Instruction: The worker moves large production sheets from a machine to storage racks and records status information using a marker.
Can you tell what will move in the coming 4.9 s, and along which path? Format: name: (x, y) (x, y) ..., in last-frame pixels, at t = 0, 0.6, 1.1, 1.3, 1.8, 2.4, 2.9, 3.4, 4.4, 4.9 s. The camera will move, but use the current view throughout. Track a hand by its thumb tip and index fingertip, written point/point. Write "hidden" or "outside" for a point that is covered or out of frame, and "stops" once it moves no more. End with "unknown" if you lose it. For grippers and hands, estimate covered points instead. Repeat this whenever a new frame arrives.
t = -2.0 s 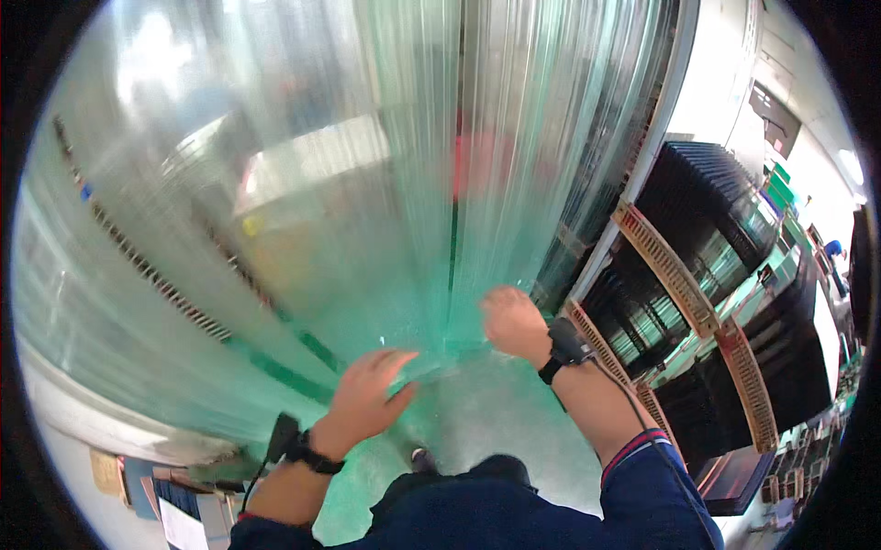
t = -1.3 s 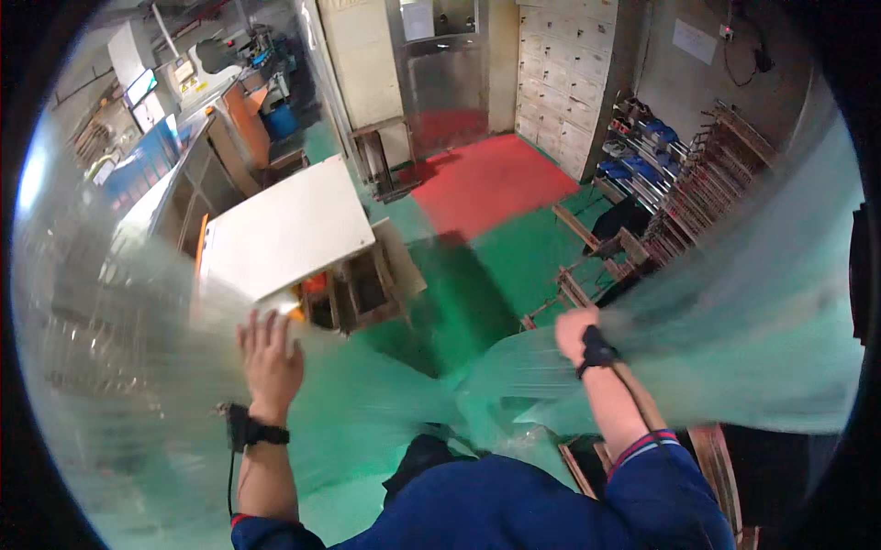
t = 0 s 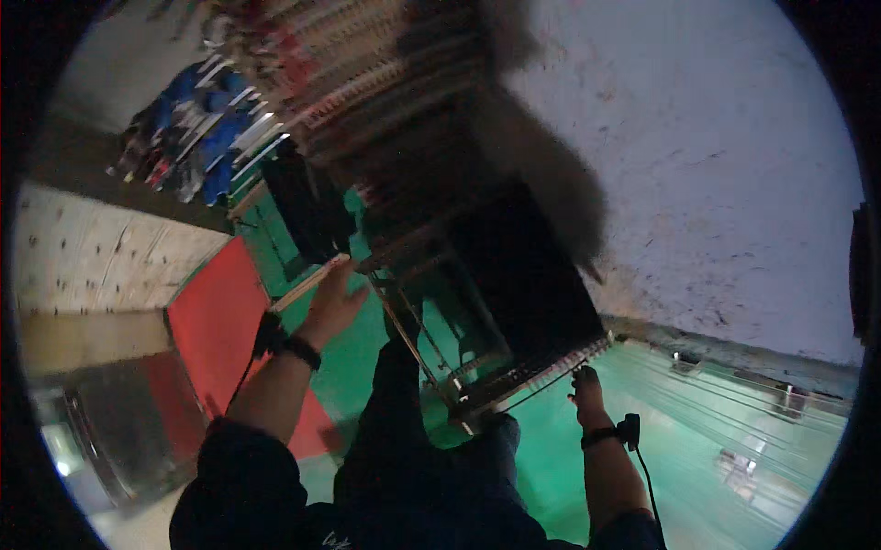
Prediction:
metal rack of dark blue panels: (489, 302) (482, 329) (538, 503) (526, 532) outside (516, 543) (537, 500) (563, 470) (540, 442) (487, 395)
left hand: (357, 292)/(347, 269) (386, 259)/(384, 247) (420, 446)/(424, 443) (372, 488)/(385, 474) (268, 501)/(274, 485) (321, 466)/(323, 455) (364, 451)/(371, 454) (450, 398)/(444, 392) (436, 371)/(446, 365) (394, 299)/(415, 285)
right hand: (561, 373)/(568, 360) (574, 402)/(566, 395) (649, 526)/(644, 511) (653, 530)/(647, 516) (655, 521)/(647, 508) (651, 535)/(644, 528) (631, 499)/(624, 491) (612, 500)/(606, 499) (637, 534)/(637, 520) (588, 480)/(579, 459)

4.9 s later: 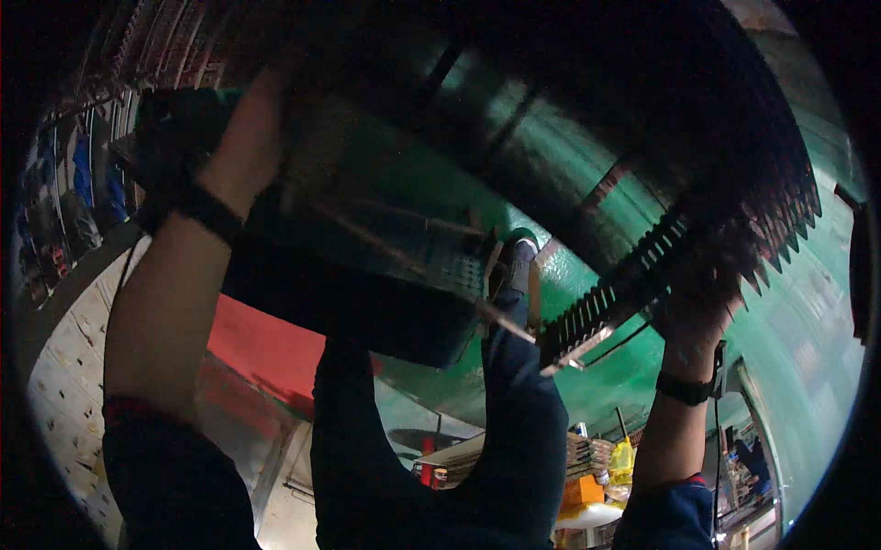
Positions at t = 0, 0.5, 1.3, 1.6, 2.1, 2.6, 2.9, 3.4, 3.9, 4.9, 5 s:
metal rack of dark blue panels: (537, 151) (447, 118) (451, 142) (451, 142) (451, 142) (451, 142) hidden hidden hidden hidden hidden
metal rack of blue and copper panels: (358, 282) (358, 282) (344, 275) (359, 266) (414, 296) (494, 470) outside (546, 546) outside outside outside
left hand: (302, 93)/(323, 57) (205, 101)/(228, 61) (210, 253)/(222, 241) (211, 260)/(216, 244) (235, 275)/(242, 270) (170, 390)/(176, 381) (165, 494)/(186, 480) outside outside outside outside
right hand: (733, 258)/(712, 226) (665, 114)/(655, 102) (598, 265)/(595, 257) (529, 312)/(524, 303) (596, 353)/(585, 352) (657, 531)/(652, 514) outside outside outside outside outside

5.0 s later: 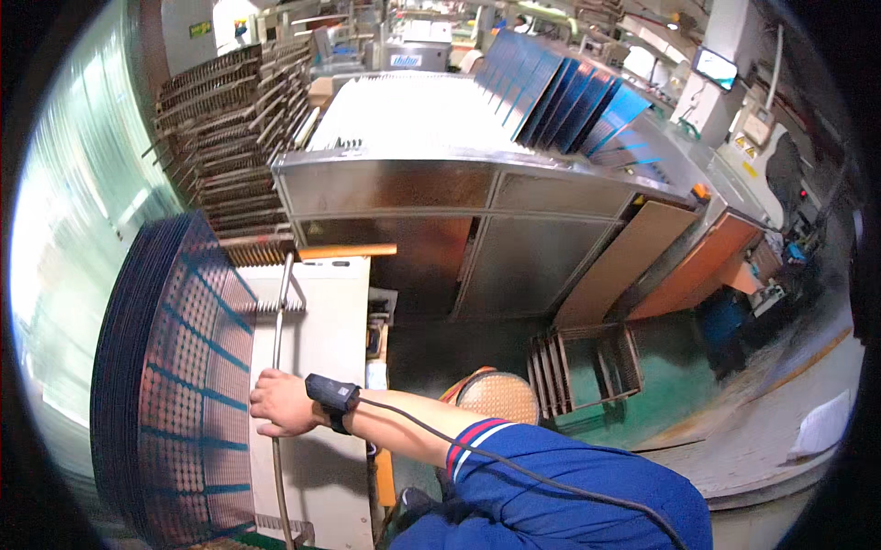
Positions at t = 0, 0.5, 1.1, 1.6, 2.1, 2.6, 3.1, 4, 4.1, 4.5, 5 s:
metal rack of blue and copper panels: (193, 385) (182, 398) (204, 309) stops
bunch of blue and copper circuit sheets: (534, 87) (534, 87) (534, 87) (518, 83) (527, 81) (556, 89) (551, 107) (490, 114) (488, 113) (377, 91) (155, 179)
left hand: outside/(204, 545) outside unknown
right hand: (262, 430)/(265, 413) (377, 277)/(377, 253) (583, 79)/(608, 90) (540, 62)/(565, 61) (561, 51)/(565, 60) (630, 77)/(629, 75) (635, 103)/(636, 100) (643, 156)/(640, 159) (634, 160)/(632, 163) (583, 122)/(574, 119) outside

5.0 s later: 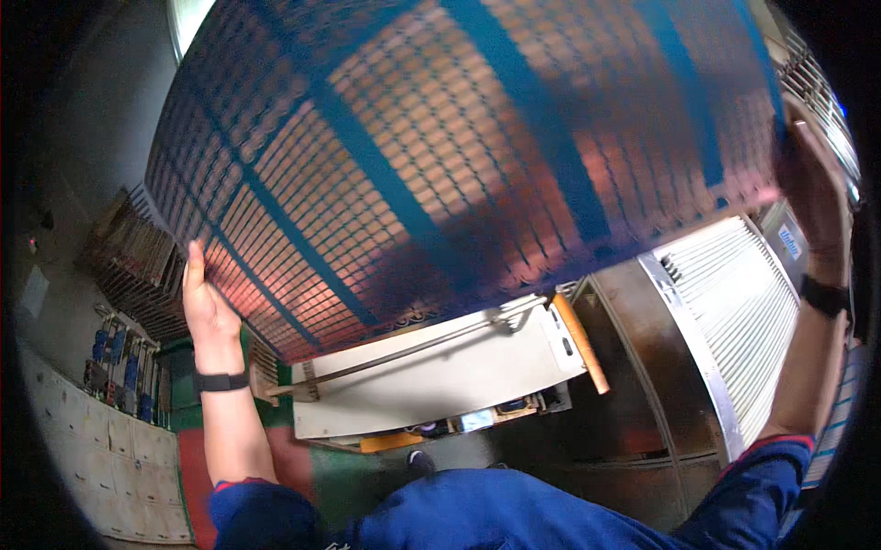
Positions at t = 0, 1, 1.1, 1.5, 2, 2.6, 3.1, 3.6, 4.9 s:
bunch of blue and copper circuit sheets: (461, 158) (339, 168) (337, 170) (334, 162) (334, 168) (345, 182) (357, 188) (348, 199) (359, 220)
left hand: (192, 245)/(210, 230) (169, 281)/(178, 271) (168, 282)/(177, 273) (159, 266)/(166, 256) (174, 264)/(179, 252) (187, 271)/(194, 265) (166, 266)/(174, 259) (193, 264)/(193, 255) (200, 289)/(200, 284)
right hand: (801, 130)/(770, 98) (608, 61)/(598, 49) (604, 71)/(594, 54) (605, 98)/(600, 77) (599, 128)/(595, 106) (558, 160)/(559, 146) (527, 190)/(534, 179) (569, 195)/(571, 172) (552, 225)/(551, 206)

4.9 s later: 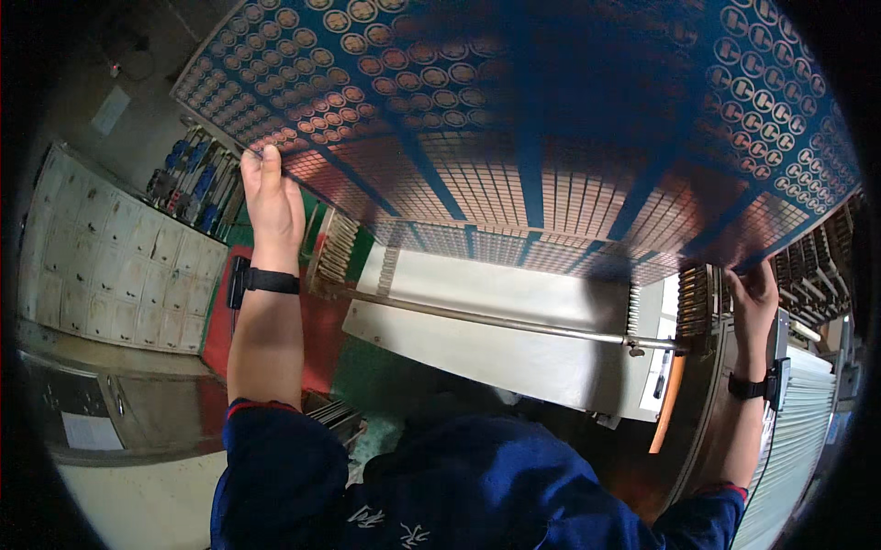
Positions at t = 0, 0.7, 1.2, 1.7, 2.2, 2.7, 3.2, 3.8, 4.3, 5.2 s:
bunch of blue and copper circuit sheets: (523, 117) (544, 118) (534, 119) (534, 128) (509, 133) (550, 183) (538, 234) stops
black marker pen: (659, 381) (659, 381) (659, 381) (659, 381) (659, 381) (659, 381) (668, 348) (693, 406) (679, 395) (678, 399)
left hand: (268, 144)/(272, 135) (263, 146)/(268, 136) (252, 168)/(258, 158) (275, 168)/(273, 158) (276, 163)/(258, 147) (277, 171)/(255, 155) (321, 64)/(322, 7) (521, 180)/(513, 114) (514, 168)/(507, 95) unknown
right hand: (736, 269)/(747, 247) (720, 260)/(740, 248) (706, 265)/(717, 262) (709, 267)/(726, 258) (737, 269)/(738, 264) (729, 281)/(730, 279) (657, 369)/(662, 355) (686, 397)/(684, 390) (669, 382)/(672, 384) (669, 384)/(670, 387)

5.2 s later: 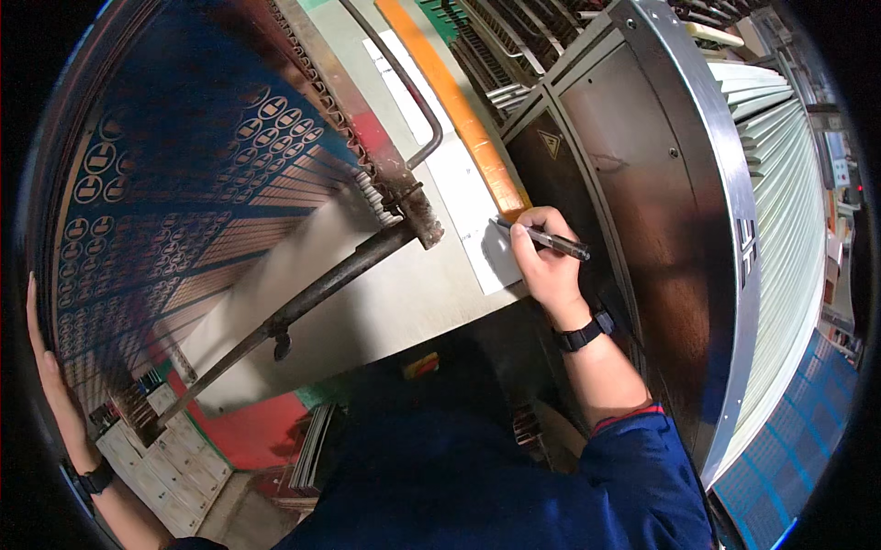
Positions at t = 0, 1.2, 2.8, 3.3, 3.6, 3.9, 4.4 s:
black marker pen: (545, 239) (551, 238) (500, 253) stops
bunch of blue and copper circuit sheets: (787, 440) (787, 440) (796, 457) (819, 431) (803, 468) (803, 456) (798, 430)

